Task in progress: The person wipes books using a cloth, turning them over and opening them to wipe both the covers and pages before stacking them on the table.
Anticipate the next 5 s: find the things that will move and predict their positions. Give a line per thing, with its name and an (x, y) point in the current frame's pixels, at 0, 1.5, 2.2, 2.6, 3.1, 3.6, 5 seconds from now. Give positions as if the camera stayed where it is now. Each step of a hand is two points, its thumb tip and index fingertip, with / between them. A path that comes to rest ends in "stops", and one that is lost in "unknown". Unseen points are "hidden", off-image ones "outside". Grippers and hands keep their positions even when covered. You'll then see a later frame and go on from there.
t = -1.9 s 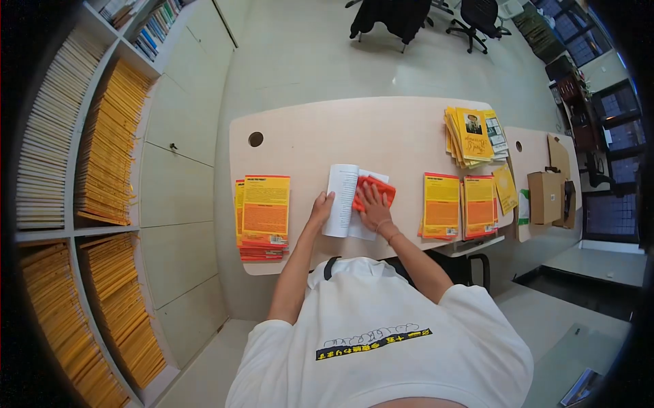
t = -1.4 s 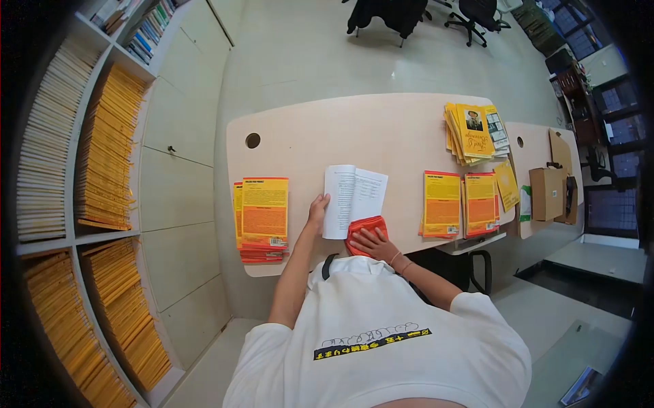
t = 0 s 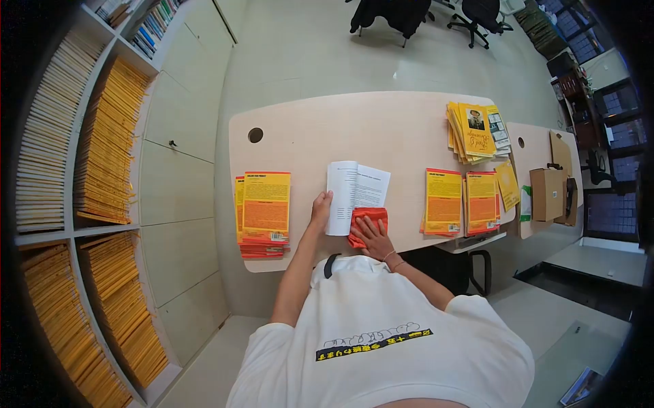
orange-red cloth: (369, 223) (402, 151) (373, 194) (375, 176) (400, 164) (398, 151) (381, 189)
right hand: (360, 246)/(352, 227) (402, 152)/(404, 148) (360, 215)/(356, 195) (363, 195)/(360, 174) (386, 173)/(389, 159) (385, 162)/(392, 157) (369, 209)/(370, 188)

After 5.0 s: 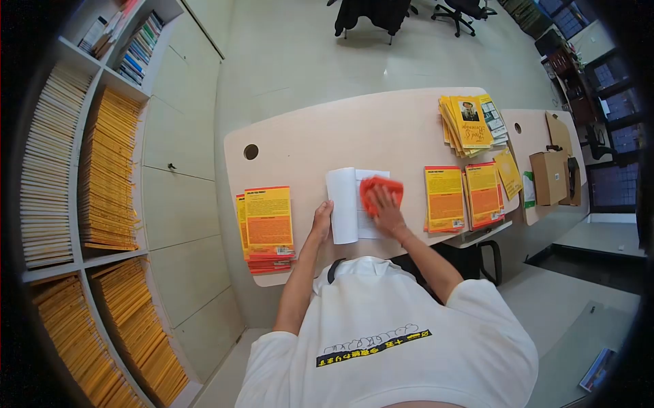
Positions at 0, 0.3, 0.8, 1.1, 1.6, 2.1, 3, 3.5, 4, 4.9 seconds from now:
orange-red cloth: (381, 193) (382, 160) (389, 201) (391, 150) (380, 145) (376, 213) (381, 191) (378, 151) (388, 152) (352, 187)
yellow and orange paperback book: (357, 205) (356, 205) (365, 204) (365, 203) (360, 203) (358, 203) (355, 203) (328, 187) (337, 197) (333, 198)
left hand: (331, 201)/(337, 205) (336, 205)/(340, 207) (346, 198)/(341, 198) (350, 198)/(343, 198) (330, 201)/(335, 201) (331, 200)/(337, 199) (324, 197)/(331, 198) (315, 191)/(321, 194) (319, 189)/(325, 194) (309, 192)/(316, 195)
right hand: (371, 214)/(370, 193) (369, 184)/(370, 161) (383, 224)/(377, 204) (386, 154)/(389, 162) (371, 159)/(376, 155) (369, 238)/(361, 218) (375, 214)/(370, 193) (374, 157)/(374, 154) (380, 159)/(383, 149) (348, 210)/(340, 191)

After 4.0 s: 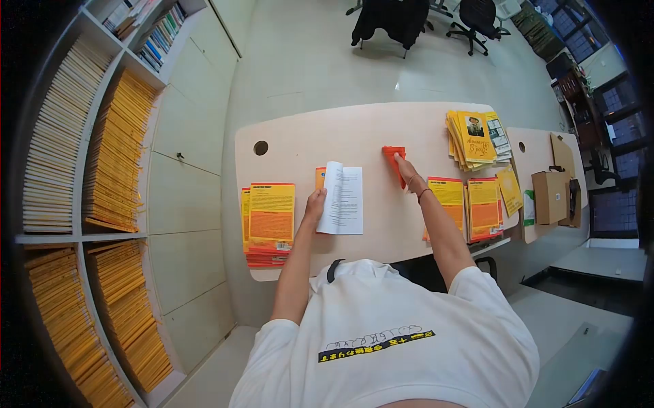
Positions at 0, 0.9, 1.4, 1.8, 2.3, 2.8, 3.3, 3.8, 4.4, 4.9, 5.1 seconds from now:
orange-red cloth: (393, 160) (356, 191) (364, 147) (357, 163) (350, 188) (358, 213) (372, 145) (365, 143) (350, 209) (358, 165) (361, 222)
left hand: (324, 190)/(329, 195) (314, 192)/(321, 195) (318, 195)/(326, 197) (311, 194)/(320, 194) (311, 195)/(320, 195) (313, 195)/(321, 197) (318, 194)/(326, 198) (314, 194)/(320, 195) stops
right hand: (386, 166)/(389, 157) (350, 213)/(344, 193) (349, 161)/(354, 158) (348, 175)/(351, 163) (343, 210)/(337, 191) (357, 236)/(350, 215) (365, 157)/(369, 148) (364, 141)/(371, 155) (350, 233)/(339, 216) (350, 186)/(349, 168) (362, 240)/(354, 223)

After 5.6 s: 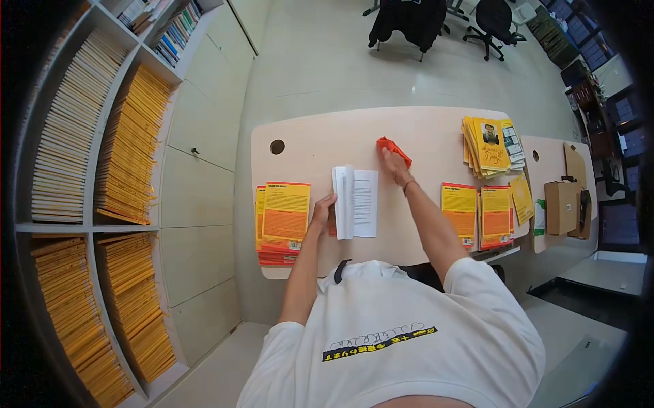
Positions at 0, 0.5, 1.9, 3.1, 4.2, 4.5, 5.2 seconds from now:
orange-red cloth: (392, 150) (389, 150) (421, 172) (384, 162) (383, 172) (374, 219) (386, 140)
left hand: (332, 196)/(340, 198) (327, 196)/(335, 197) (331, 193)/(341, 195) (329, 194)/(336, 195) (333, 193)/(340, 196) (331, 192)/(341, 193) (339, 185)/(346, 187)
right hand: (381, 158)/(387, 152) (376, 159)/(383, 154) (413, 178)/(409, 174) (372, 180)/(374, 161) (368, 190)/(372, 177) (371, 245)/(363, 228) (387, 143)/(389, 145)

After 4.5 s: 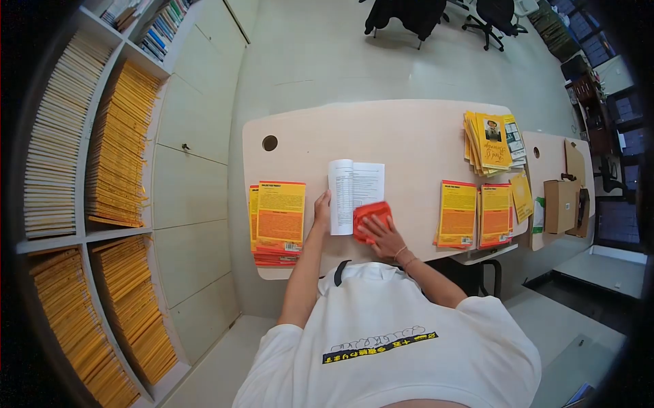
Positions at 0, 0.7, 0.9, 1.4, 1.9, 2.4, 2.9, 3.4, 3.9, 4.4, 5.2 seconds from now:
orange-red cloth: (372, 218) (385, 135) (381, 154) (375, 210) (396, 167) (407, 141) (368, 202) (379, 172) (412, 191) (371, 213) (386, 217)
left hand: (327, 190)/(337, 192) (335, 183)/(343, 184) (330, 186)/(339, 189) (330, 186)/(341, 187) (335, 186)/(343, 186) (330, 187)/(338, 189) (329, 186)/(338, 187) (335, 182)/(343, 186) (337, 179)/(347, 183) (328, 184)/(337, 186) (331, 183)/(343, 185)
right hand: (369, 244)/(360, 227) (385, 139)/(387, 140) (376, 165)/(376, 170) (366, 233)/(364, 213) (381, 184)/(385, 169) (413, 138)/(410, 149) (361, 226)/(354, 207) (370, 195)/(369, 174) (408, 205)/(414, 191) (362, 236)/(357, 215) (381, 240)/(376, 219)

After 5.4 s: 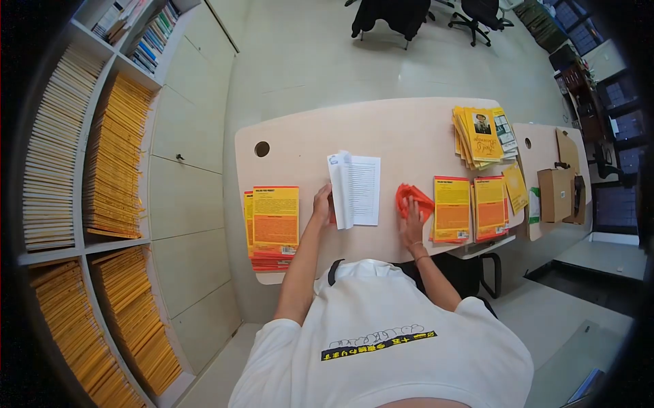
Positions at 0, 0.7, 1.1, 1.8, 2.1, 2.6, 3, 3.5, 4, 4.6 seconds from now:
orange-red cloth: (414, 202) (364, 183) (410, 149) (378, 158) (378, 216) (384, 162) (366, 197) (325, 183) (314, 186) (327, 191)
yellow and orange paperback book: (354, 190) (348, 190) (356, 189) (354, 190) (356, 190) (355, 191) (348, 211) (352, 226) (243, 225) (267, 225)
left hand: (326, 183)/(338, 184) (319, 185)/(331, 189) (363, 216)/(349, 189) (368, 224)/(350, 189) (365, 222)/(350, 189) (351, 214)/(328, 194) (341, 220)/(328, 209) (337, 218)/(335, 204) (267, 231)/(261, 221) (295, 234)/(283, 220)
right hand: (399, 217)/(406, 198) (358, 205)/(353, 185) (391, 157)/(393, 145) (366, 182)/(370, 160) (371, 238)/(371, 215) (371, 179)/(375, 160) (361, 217)/(357, 197) (328, 208)/(319, 188) (322, 178)/(316, 186) (334, 185)/(326, 191)

